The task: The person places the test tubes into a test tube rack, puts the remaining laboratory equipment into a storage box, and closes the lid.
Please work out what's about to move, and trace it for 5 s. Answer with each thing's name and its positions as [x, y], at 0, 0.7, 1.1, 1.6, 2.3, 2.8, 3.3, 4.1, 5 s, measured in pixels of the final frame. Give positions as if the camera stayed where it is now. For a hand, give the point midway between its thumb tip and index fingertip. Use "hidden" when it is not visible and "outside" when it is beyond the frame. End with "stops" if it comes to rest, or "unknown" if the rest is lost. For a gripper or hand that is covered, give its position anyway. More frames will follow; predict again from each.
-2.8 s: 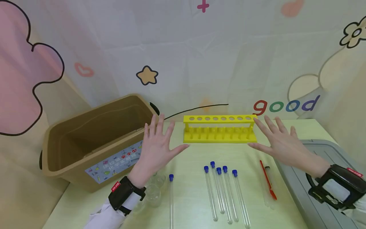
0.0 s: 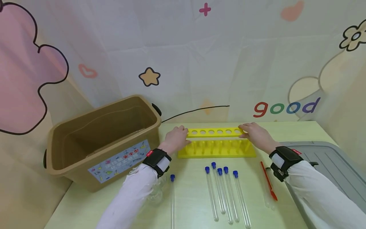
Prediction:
clear test tube with blue cap: [173, 203] [173, 203] [173, 203] [173, 203] hidden hidden hidden [177, 157] [180, 130]
left hand: [191, 136] [188, 141] [189, 141] [191, 169] [183, 179] [183, 177] [184, 167] [180, 138] [182, 117]

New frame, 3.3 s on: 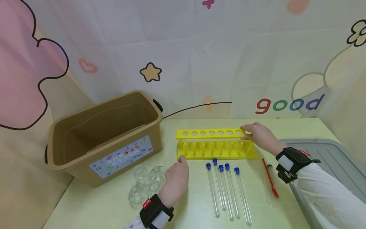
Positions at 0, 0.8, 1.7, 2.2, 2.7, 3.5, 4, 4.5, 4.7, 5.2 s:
clear test tube with blue cap: hidden [178, 154] [181, 127] [183, 116] [182, 119] [184, 129] [184, 132] stops
left hand: [185, 164] [181, 135] [184, 113] [185, 107] [185, 109] [185, 118] [186, 121] [187, 123] [187, 124] [187, 127]

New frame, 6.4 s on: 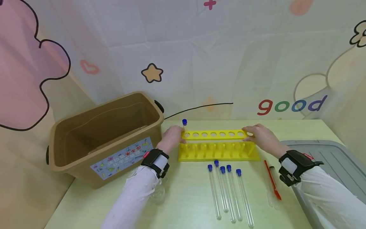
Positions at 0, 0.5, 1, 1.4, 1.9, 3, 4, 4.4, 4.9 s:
clear test tube with blue cap: [245, 198] [245, 198] [245, 198] [245, 198] [247, 198] [234, 151] [201, 116] [197, 118] [196, 125]
right hand: [242, 134] [241, 131] [239, 157] [240, 174] [239, 175] [231, 133] [203, 106] [198, 109] [196, 114]

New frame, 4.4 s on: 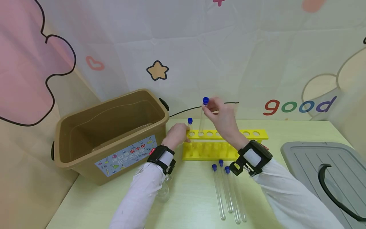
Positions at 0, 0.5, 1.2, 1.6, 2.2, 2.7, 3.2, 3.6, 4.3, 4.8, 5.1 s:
clear test tube with blue cap: [203, 117] [202, 124] [202, 132] stops
right hand: [205, 108] [202, 113] [203, 119] [203, 121] [203, 123] [203, 123] [206, 120] [218, 122] [227, 147] [234, 164] [233, 168]

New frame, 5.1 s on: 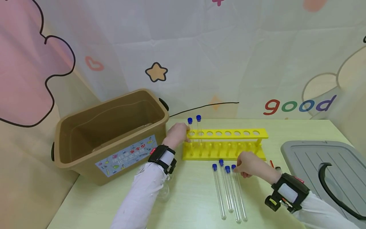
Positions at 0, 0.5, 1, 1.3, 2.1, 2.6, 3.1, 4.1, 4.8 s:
clear test tube with blue cap: [240, 193] [241, 193] [245, 191] [247, 185] [236, 154] [228, 131] [222, 117] [213, 123] [212, 130]
right hand: [234, 168] [235, 170] [237, 170] [237, 164] [231, 133] [230, 116] [226, 109] [214, 112] [213, 119]

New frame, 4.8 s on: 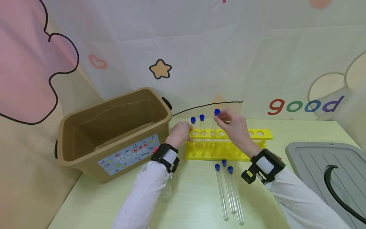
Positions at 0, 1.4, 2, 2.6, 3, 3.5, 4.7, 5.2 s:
clear test tube with blue cap: [236, 195] [236, 195] [236, 195] [236, 195] [236, 195] [236, 196] [243, 189] [239, 175]
right hand: [216, 118] [214, 125] [224, 128] [230, 152] [232, 165] [231, 169] [232, 165] [230, 149]

